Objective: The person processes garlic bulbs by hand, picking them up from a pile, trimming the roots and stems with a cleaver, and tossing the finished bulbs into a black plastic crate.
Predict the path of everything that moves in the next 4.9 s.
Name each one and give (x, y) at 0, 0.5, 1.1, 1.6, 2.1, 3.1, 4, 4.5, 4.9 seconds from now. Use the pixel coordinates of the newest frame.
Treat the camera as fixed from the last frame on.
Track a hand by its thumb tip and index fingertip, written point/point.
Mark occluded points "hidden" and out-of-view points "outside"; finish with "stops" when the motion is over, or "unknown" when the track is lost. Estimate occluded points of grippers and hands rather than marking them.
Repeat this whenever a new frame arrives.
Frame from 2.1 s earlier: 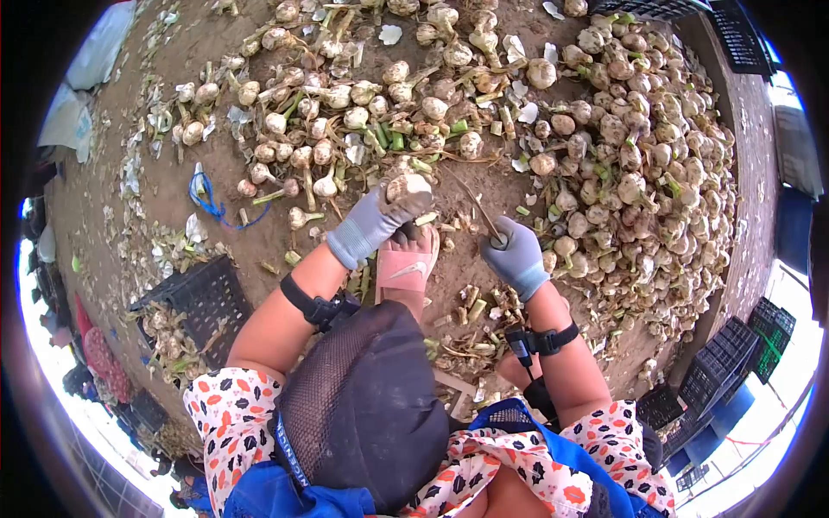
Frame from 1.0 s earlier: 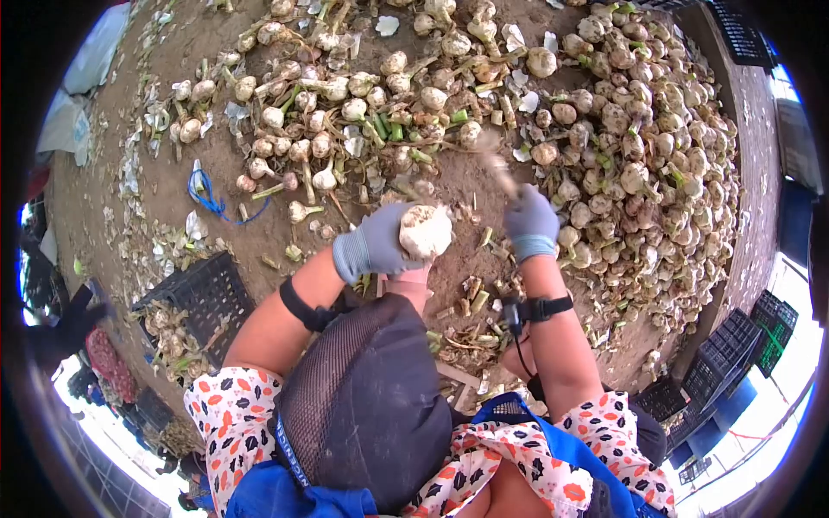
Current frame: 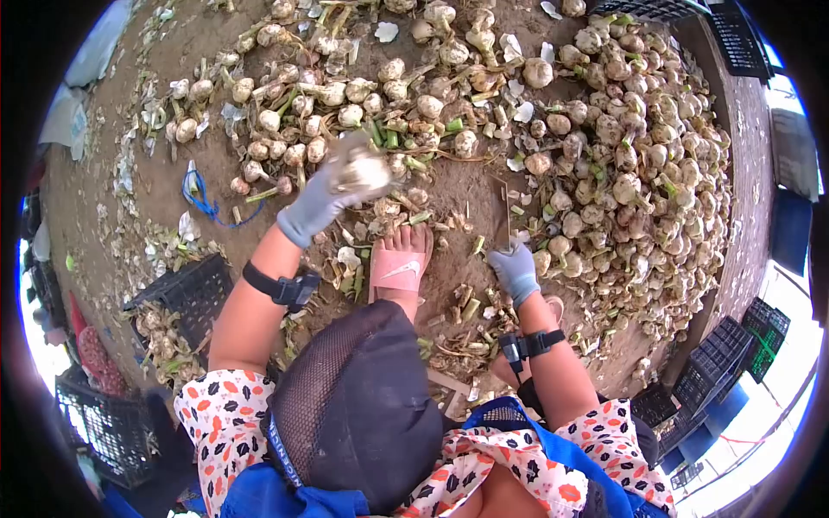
metal cleaver: (505, 218) (511, 225) (442, 222) (456, 181) (480, 220) (476, 218) (475, 210) (454, 222) (398, 257)
round garlic bulb: (465, 142) (464, 160) (438, 206) (429, 226) (420, 249) hidden hidden hidden hidden
garlic bulb with muddy roots: (396, 165) (396, 165) (396, 165) (396, 165) (396, 165) (401, 167) (371, 186) (397, 198) (411, 216)
left hand: (383, 200)/(388, 147) (456, 175)/(465, 140) (448, 235)/(454, 224) (431, 259)/(444, 233) (415, 262)/(423, 258) (388, 181)/(416, 168) (347, 151)/(392, 173) (410, 217)/(413, 196) (417, 220)/(431, 221)
right hand: (487, 253)/(489, 243) (491, 260)/(493, 253) (469, 234)/(478, 224) (487, 213)/(494, 205) (474, 255)/(477, 248) (469, 260)/(469, 248) (468, 254)/(468, 243) (463, 242)/(470, 235) (447, 242)/(451, 230)

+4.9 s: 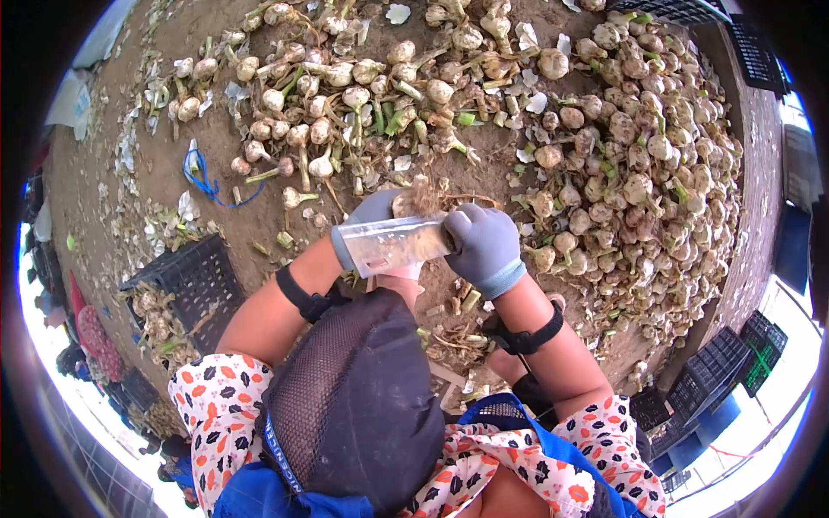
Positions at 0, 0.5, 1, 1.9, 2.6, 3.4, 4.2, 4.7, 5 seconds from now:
metal cleaver: (399, 245) (464, 206) (478, 212) hidden (598, 498) (497, 390) (564, 375) (575, 400) (533, 395)
garlic bulb with muddy roots: (414, 203) (405, 213) (228, 342) outside (485, 470) (472, 375) (472, 381) (471, 382) (450, 376)
left hand: (420, 208)/(434, 209) (395, 237)/(404, 202) (223, 385)/(217, 350) outside (471, 488)/(483, 457) (465, 399)/(469, 362) (468, 411)/(469, 373) (479, 414)/(482, 375) (459, 407)/(467, 382)
right hand: (451, 232)/(455, 220) (463, 240)/(466, 221) (460, 278)/(464, 265) outside (505, 486)/(521, 486) (479, 413)/(492, 407) (499, 391)/(510, 388) (504, 412)/(529, 398) (494, 421)/(500, 400)

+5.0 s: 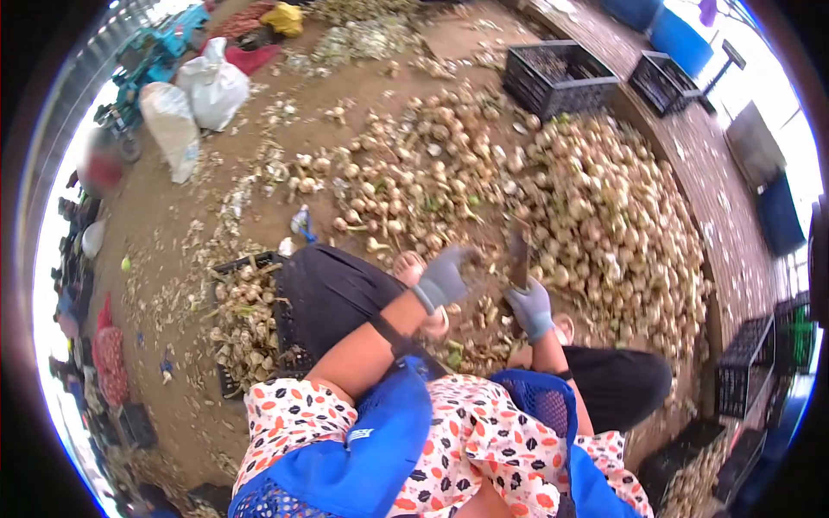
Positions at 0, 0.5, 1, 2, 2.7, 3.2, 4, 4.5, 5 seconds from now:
metal cleaver: (518, 256) (503, 259) (519, 271) (502, 275) (499, 256) (485, 241) (483, 196) (485, 210) (497, 237)
large garlic bulb with long green stem: (308, 185) (308, 185) (308, 185) (308, 185) (309, 191) (380, 168) (446, 215) (439, 212) (413, 197)
left hand: (480, 281)/(481, 260) (481, 279)/(479, 257) (468, 266)/(451, 255) (344, 230)/(329, 221) (310, 198)/(301, 194) (391, 178)/(385, 177) (446, 221)/(455, 213) (433, 224)/(442, 221) (431, 204)/(432, 190)
right hand: (504, 289)/(505, 280) (494, 291)/(501, 291) (502, 298)/(505, 297) (489, 300)/(493, 299) (487, 274)/(491, 273) (477, 263)/(479, 260) (499, 216)/(502, 216) (482, 227)/(485, 229) (486, 258)/(490, 257)

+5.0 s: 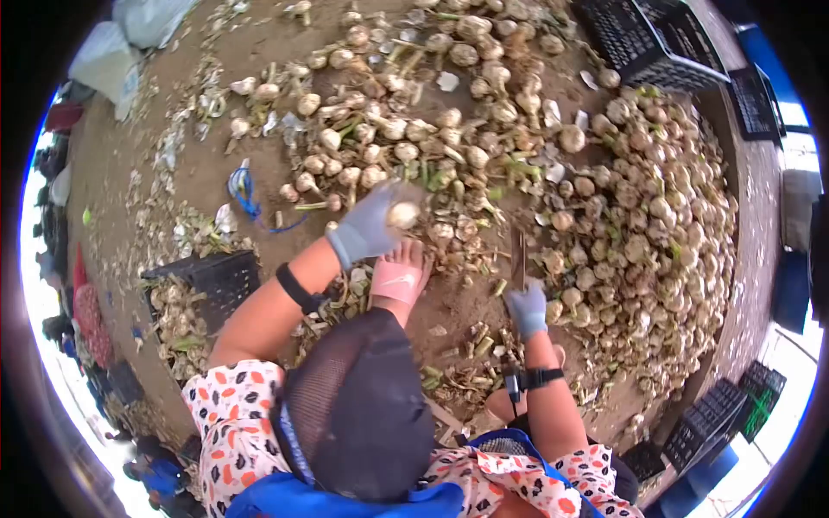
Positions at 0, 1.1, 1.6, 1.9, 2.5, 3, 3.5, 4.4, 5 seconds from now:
metal cleaver: (523, 259) (469, 230) (420, 253) (505, 230) (501, 230) (467, 259) (487, 240) (475, 229) (517, 233)
cream garlic bulb: (308, 104) (371, 164) (432, 223) (437, 237) (376, 223) hidden hidden hidden hidden
small garlic bulb with stem: (240, 127) (240, 127) (240, 127) (240, 127) (240, 127) (243, 126) (316, 114) hidden hidden
dirt-speckled garlic bulb: (267, 93) (267, 93) (267, 93) (267, 93) (267, 93) (267, 93) (267, 93) (267, 93) (452, 175)
small white garlic bulb: (244, 85) (244, 85) (244, 85) (244, 85) (244, 85) (244, 85) (249, 86) (335, 82) (351, 73)
left hand: (433, 236)/(440, 204) (369, 154)/(377, 146) (442, 244)/(451, 231) (441, 254)/(451, 237) (386, 231)/(390, 224) (278, 117)/(251, 110) (279, 91)/(254, 89) (360, 112)/(346, 92) (464, 194)/(472, 161)
right hand: (500, 291)/(505, 285) (471, 261)/(481, 259) (469, 248)/(472, 242) (505, 250)/(515, 251) (492, 266)/(497, 259) (465, 289)/(467, 282) (479, 271)/(483, 266) (471, 262)/(477, 259) (507, 260)/(512, 258)

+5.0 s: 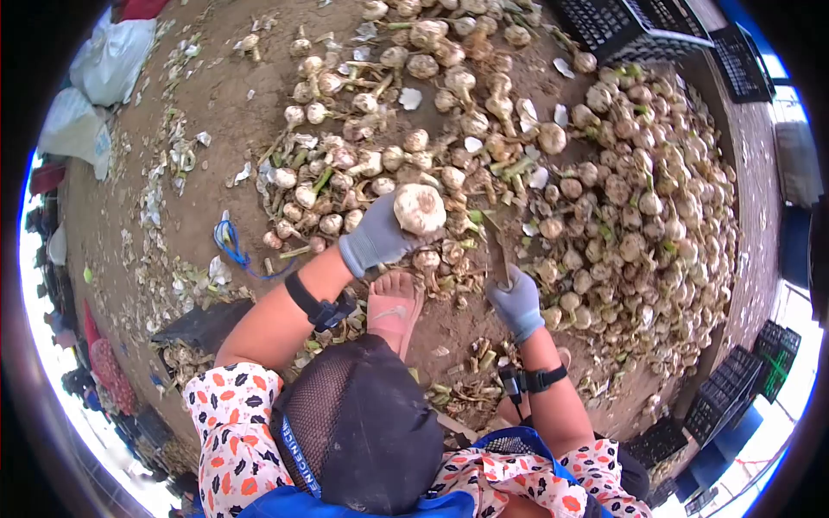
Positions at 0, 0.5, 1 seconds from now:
metal cleaver: (497, 254) (448, 294) (529, 279)
dirt-speckled garlic bulb: (418, 208) (467, 255) (492, 261)
left hand: (430, 234)/(434, 195) (474, 254)/(487, 255) (493, 295)/(497, 253)
right hand: (490, 284)/(495, 280) (496, 297)/(505, 287) (503, 288)/(515, 280)

